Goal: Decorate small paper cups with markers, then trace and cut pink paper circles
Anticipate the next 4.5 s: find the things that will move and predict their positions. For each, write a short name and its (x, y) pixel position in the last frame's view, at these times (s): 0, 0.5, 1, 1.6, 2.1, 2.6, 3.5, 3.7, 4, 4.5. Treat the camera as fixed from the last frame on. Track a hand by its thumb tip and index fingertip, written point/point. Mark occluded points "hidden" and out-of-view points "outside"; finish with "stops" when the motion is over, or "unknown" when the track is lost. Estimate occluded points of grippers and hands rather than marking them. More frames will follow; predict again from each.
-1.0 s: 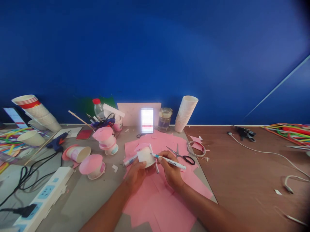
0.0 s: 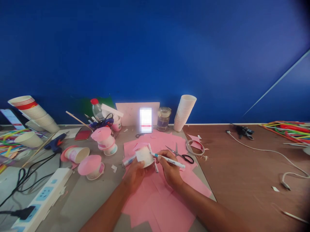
white acrylic marker with blue band: (170, 160) (172, 158) (170, 160) (170, 159) (172, 159) (167, 169) stops
right hand: (158, 156)/(158, 157) (160, 155)/(160, 155) (159, 156)/(158, 155) (159, 154)/(159, 154) (161, 155)/(161, 155) (157, 163)/(154, 161) (155, 165)/(153, 164) stops

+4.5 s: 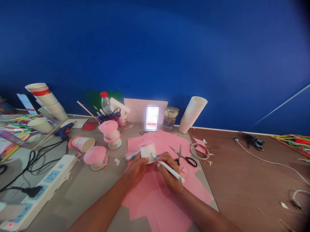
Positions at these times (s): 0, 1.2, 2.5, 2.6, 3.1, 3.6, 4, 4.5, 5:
white acrylic marker with blue band: (169, 169) (171, 166) (172, 165) (172, 164) (171, 167) (174, 157) (164, 157) (166, 157) (166, 156)
right hand: (159, 163)/(157, 162) (161, 161)/(160, 161) (162, 160)/(161, 160) (163, 160)/(162, 160) (162, 160)/(159, 159) (167, 152)/(168, 145) (160, 157)/(161, 146) (162, 156)/(162, 147) (164, 153)/(164, 144)

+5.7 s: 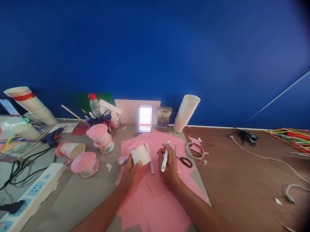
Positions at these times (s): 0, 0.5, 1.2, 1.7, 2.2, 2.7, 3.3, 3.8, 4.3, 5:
small white paper cup with pink paper lid: (141, 155) (143, 156) (142, 156) (143, 157) (143, 155) (143, 154) (144, 154) (141, 145) stops
white acrylic marker with blue band: (166, 157) (165, 157) (169, 154) (165, 155) (161, 156) (162, 156) (155, 161) (157, 155) (160, 156) (158, 170)
small white marker cap: hidden hidden hidden hidden hidden hidden hidden hidden (155, 170) (150, 166)
left hand: (141, 160)/(141, 157) (145, 163)/(142, 155) (144, 165)/(140, 153) (144, 165)/(144, 154) (140, 160)/(135, 149) (139, 162)/(135, 151) (140, 162)/(134, 150) (145, 169)/(149, 168) (145, 170)/(151, 170) (151, 173)/(151, 162)

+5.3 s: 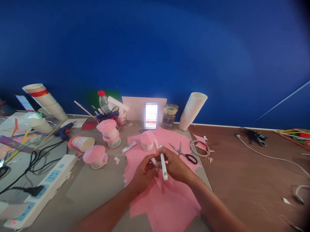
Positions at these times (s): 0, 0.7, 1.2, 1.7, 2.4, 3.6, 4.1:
white acrylic marker with blue band: (164, 165) (176, 165) (177, 156) (173, 155) (175, 167) (155, 155) (156, 154)
small white marker cap: (154, 161) (147, 155) (152, 160) (155, 163) (156, 173) (145, 160) hidden
left hand: (159, 167)/(158, 157) (148, 153)/(149, 156) (155, 160)/(155, 161) (158, 163)/(160, 166) (155, 175)/(160, 174) (148, 158)/(151, 159) (151, 164)/(155, 162)
right hand: (158, 164)/(158, 159) (167, 159)/(161, 158) (167, 152)/(168, 158) (163, 154)/(165, 161) (165, 163)/(164, 171) (173, 146)/(170, 141) (175, 146)/(172, 140)

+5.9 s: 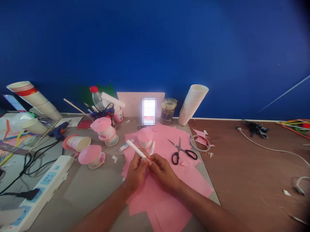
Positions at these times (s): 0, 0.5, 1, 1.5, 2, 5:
small white paper cup with pink paper lid: (145, 137) (145, 137) (145, 137) (145, 137) (145, 137) (144, 143)
white acrylic marker with pink-purple band: (139, 152) (142, 152) (140, 149) (141, 148) (135, 145) (176, 155)
left hand: (146, 157)/(148, 160) (145, 156)/(149, 160) (144, 156)/(148, 161) (142, 151)/(145, 156) (139, 150)/(144, 153) (147, 149)/(145, 144)
right hand: (148, 161)/(149, 166) (150, 163)/(150, 176) (149, 163)/(151, 174) (144, 168)/(147, 174) (160, 149)/(159, 152) (167, 149)/(163, 151)

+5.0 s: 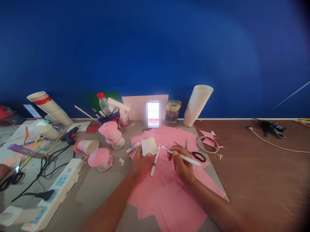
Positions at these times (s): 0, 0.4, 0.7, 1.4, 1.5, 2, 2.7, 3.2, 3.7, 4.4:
right hand: (173, 150)/(169, 153) (169, 151)/(167, 151) (168, 153)/(166, 153) (167, 154)/(164, 154) (167, 154)/(164, 153) (167, 154)/(164, 154) (168, 153)/(166, 153) stops

